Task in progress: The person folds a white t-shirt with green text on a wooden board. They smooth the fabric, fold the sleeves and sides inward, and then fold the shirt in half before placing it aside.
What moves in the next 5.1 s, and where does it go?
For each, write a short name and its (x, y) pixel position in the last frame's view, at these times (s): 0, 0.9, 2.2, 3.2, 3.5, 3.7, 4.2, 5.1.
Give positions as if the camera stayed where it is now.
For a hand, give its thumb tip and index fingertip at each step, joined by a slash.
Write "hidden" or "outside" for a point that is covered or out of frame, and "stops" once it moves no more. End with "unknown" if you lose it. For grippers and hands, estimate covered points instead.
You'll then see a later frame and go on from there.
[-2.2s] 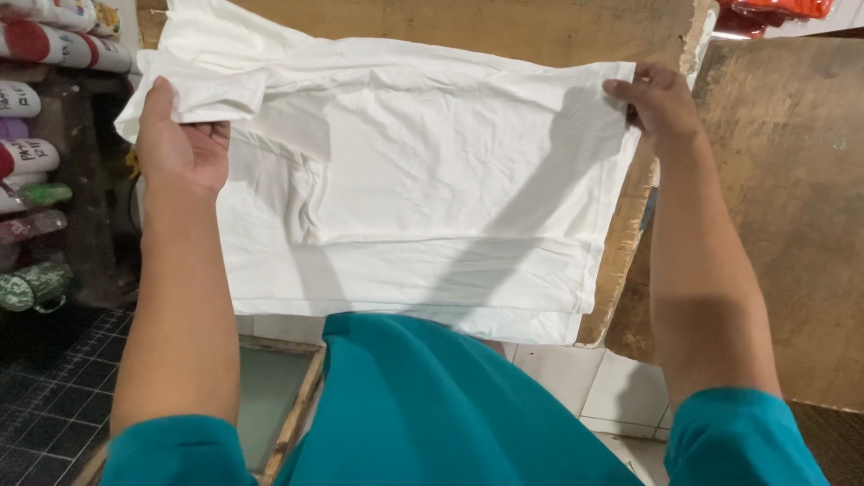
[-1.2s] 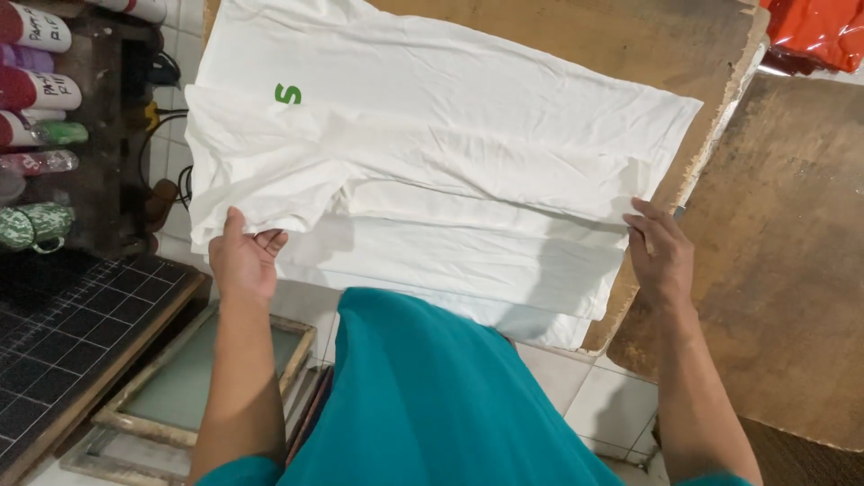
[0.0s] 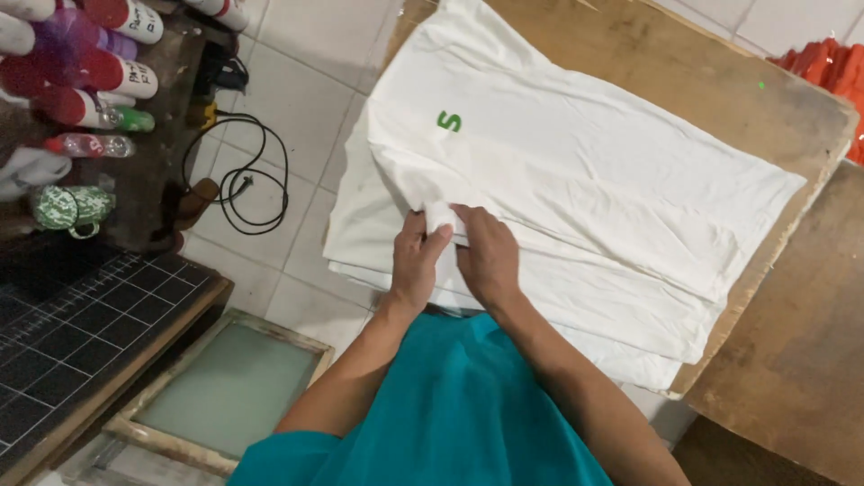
white t-shirt with green text: (527, 257) (490, 237) (489, 248) (506, 244) (514, 243) (510, 240) (511, 244) (520, 237)
left hand: (444, 221)/(445, 215) (375, 145)/(401, 139) (341, 110)/(333, 68) (369, 245)/(371, 241) (374, 222)/(371, 223) (367, 228)/(367, 221) (378, 264)/(388, 259) (449, 235)/(463, 216)
right hand: (462, 238)/(454, 204) (428, 272)/(420, 255) (422, 269)/(406, 244) (461, 269)/(472, 266) (469, 269)/(478, 274) (470, 275)/(478, 272) (476, 276)/(468, 269) (553, 259)/(556, 247)

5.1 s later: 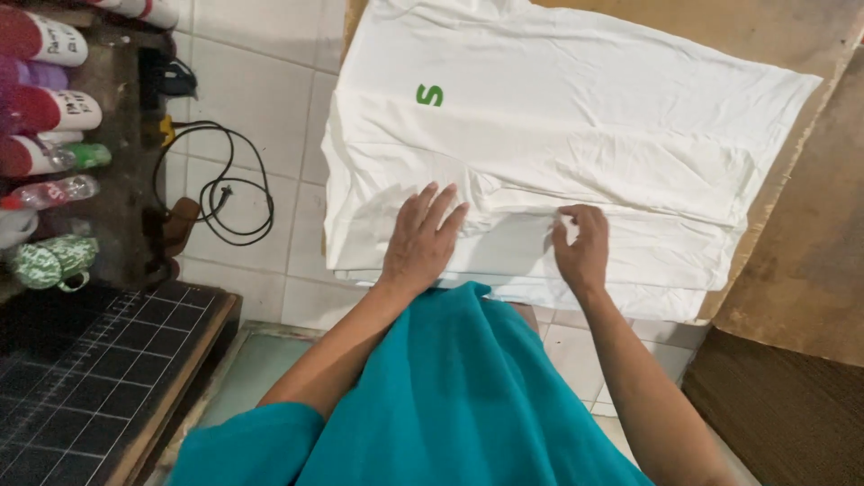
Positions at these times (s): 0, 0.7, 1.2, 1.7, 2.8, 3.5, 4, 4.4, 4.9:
white t-shirt with green text: (527, 209) (542, 200) (554, 192) (543, 202) (509, 219) (509, 221) (510, 220) (518, 221) (506, 233)
left hand: (453, 224)/(464, 203) (503, 180)/(534, 154) (561, 197)/(581, 159) (640, 267)/(651, 253) (705, 283)/(706, 283) (634, 274)/(616, 264) (630, 279)/(633, 284) (667, 290)/(652, 252) (620, 318)/(619, 277)
right hand: (564, 222)/(565, 209) (733, 217)/(730, 191) (579, 185)/(590, 139) (724, 191)/(735, 155) (752, 163)/(754, 145) (687, 164)/(677, 149) (678, 150)/(688, 138) (699, 153)/(691, 143) (691, 176)/(675, 178)

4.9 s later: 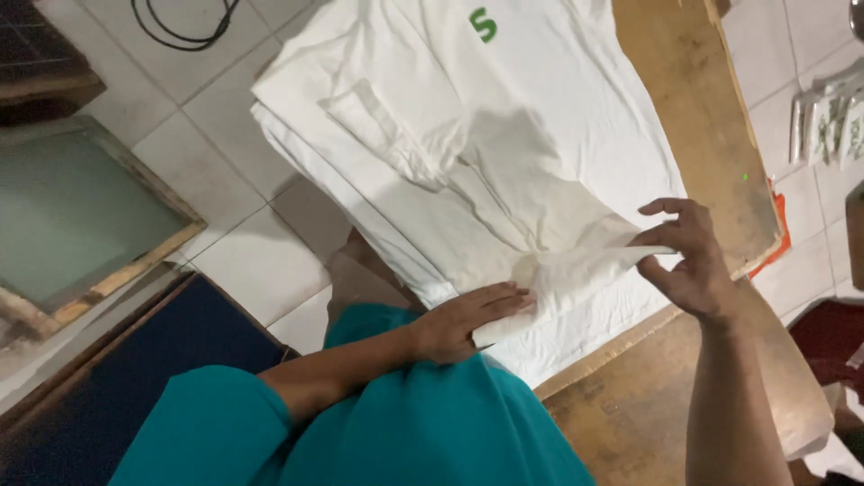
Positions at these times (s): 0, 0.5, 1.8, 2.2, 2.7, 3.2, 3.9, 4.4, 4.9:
white t-shirt with green text: (459, 196) (390, 88) (400, 104) (387, 72) (542, 133) (509, 160) (510, 145) (504, 141) (561, 171)
left hand: (502, 335)/(527, 300) (277, 67)/(286, 104) (370, 191)/(371, 204) (292, 89)/(289, 105) (368, 144)/(370, 152) (547, 122)/(577, 86) (403, 162)/(400, 125) (407, 165)/(394, 157) (472, 119)/(453, 135)
right hand: (640, 255)/(630, 246) (444, 9)/(450, 4) (487, 60)/(504, 56) outside (599, 280)/(613, 271) (556, 124)/(581, 86) (536, 263)/(557, 253) (517, 232)/(524, 240) (614, 255)/(593, 252)

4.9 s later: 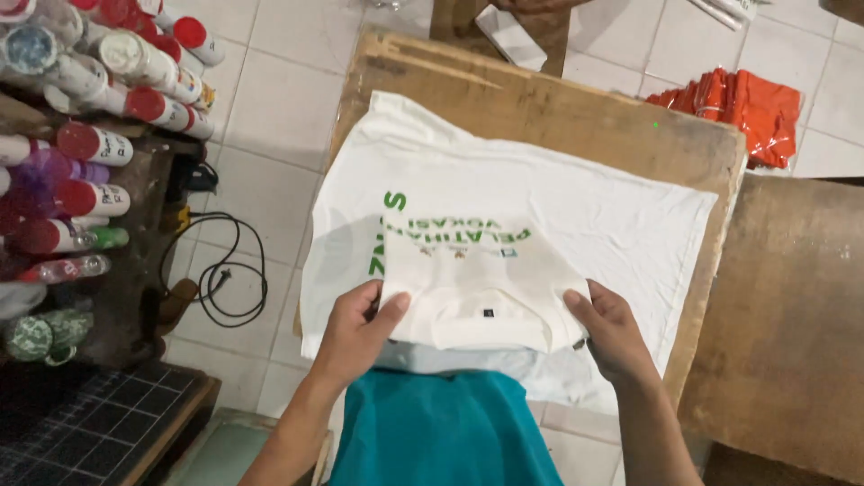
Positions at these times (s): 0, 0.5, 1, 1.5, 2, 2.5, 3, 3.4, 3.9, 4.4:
white t-shirt with green text: (479, 277) outside (485, 37) stops
white t-shirt with green text: (547, 209) (547, 209) (547, 209) (547, 209) (547, 209) (547, 209) (521, 307) (499, 300) (498, 302) (518, 319)
left hand: (401, 299)/(400, 310) outside outside (396, 258)/(373, 226) (345, 334)/(323, 305) (327, 353)/(303, 348) (337, 374)/(319, 375) (312, 386)/(315, 390) (311, 380)/(315, 384) (337, 389)/(338, 381)
right hand: (568, 290)/(559, 293) outside (576, 22)/(594, 12) (563, 243)/(582, 216) (575, 343)/(601, 322) (638, 392)/(652, 395) (654, 432)/(661, 418) (633, 408)/(643, 407) (671, 401)/(682, 403) (664, 436)/(659, 451)

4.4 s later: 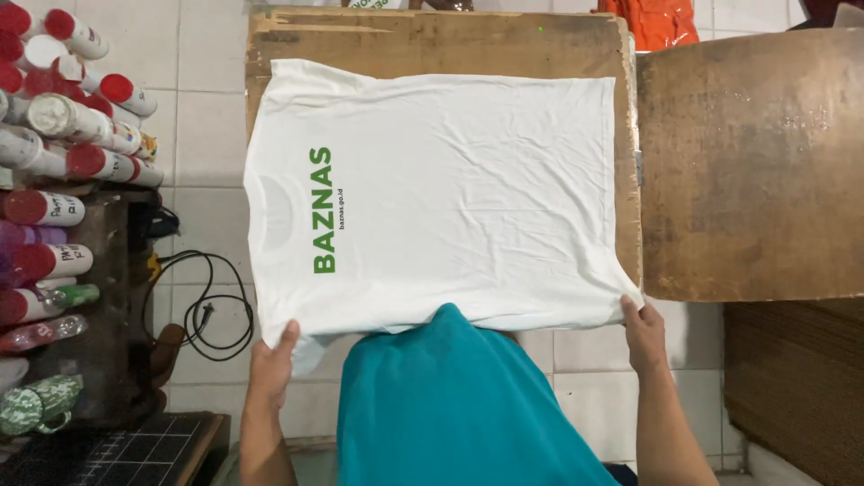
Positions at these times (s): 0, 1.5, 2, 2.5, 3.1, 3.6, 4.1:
white t-shirt with green text: (435, 205) hidden hidden (407, 32) (430, 169) (446, 195) (440, 184)

